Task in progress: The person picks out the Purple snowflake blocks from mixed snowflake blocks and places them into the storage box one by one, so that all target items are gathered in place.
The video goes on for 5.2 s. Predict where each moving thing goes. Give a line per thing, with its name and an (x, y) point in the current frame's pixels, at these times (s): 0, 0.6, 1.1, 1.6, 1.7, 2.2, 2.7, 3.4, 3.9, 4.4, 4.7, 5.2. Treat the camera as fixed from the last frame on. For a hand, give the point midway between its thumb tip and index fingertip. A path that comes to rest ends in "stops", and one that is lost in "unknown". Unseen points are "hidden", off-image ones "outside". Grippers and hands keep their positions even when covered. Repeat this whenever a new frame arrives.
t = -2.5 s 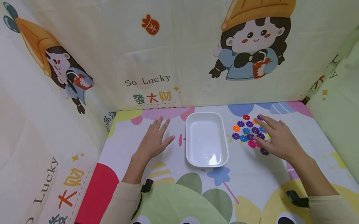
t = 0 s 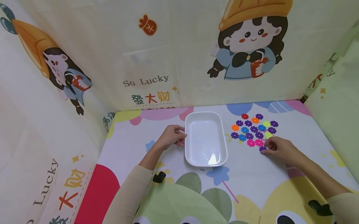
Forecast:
purple snowflake block: (263, 149) (263, 149) (263, 149) (260, 147) (257, 145) (241, 136) (222, 134) (204, 143) (199, 150) (197, 154) stops
right hand: (266, 152) (265, 152) (266, 151) (264, 147) (262, 146) (244, 137) (224, 134) (204, 143) (198, 150) (196, 154) stops

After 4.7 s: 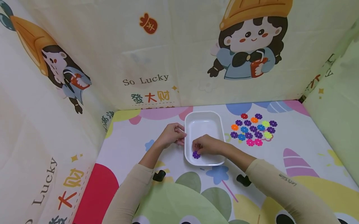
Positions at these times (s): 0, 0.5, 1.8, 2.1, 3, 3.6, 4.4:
right hand: (196, 154) (196, 155) (198, 153) (203, 148) (235, 133) (235, 134) (233, 136)

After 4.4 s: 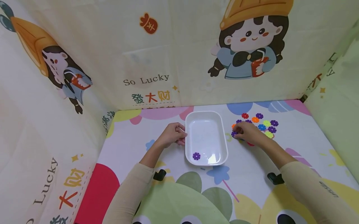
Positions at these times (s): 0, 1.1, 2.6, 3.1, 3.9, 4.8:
purple snowflake block: (234, 134) (235, 133) (230, 126) (220, 127) (205, 134) (196, 142)
right hand: (234, 136) (235, 135) (231, 126) (220, 127) (204, 134) (196, 142)

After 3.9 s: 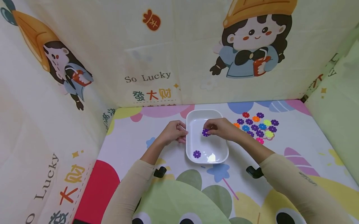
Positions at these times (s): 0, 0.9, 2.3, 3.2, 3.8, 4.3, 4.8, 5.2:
purple snowflake block: (206, 133) (198, 140) (196, 144) stops
right hand: (206, 133) (197, 140) (196, 144) (195, 144) (197, 142) (206, 138) (224, 133) (239, 132)

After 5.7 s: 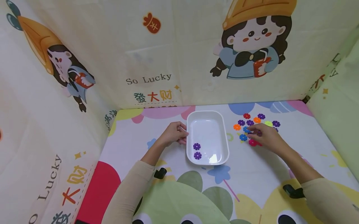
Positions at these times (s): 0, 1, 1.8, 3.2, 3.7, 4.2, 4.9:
purple snowflake block: (251, 135) (250, 134) (250, 133) (234, 124) (221, 123) (209, 128) (200, 133)
right hand: (249, 134) (252, 136) (252, 136) (235, 124) (221, 123) (209, 127) (199, 134)

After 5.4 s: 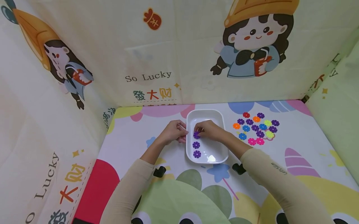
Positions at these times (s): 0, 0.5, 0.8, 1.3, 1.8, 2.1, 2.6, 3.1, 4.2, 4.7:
right hand: (196, 135) (195, 136) (196, 136) (196, 136) (196, 136) (196, 135) (199, 130) (211, 125) (256, 129) (261, 133)

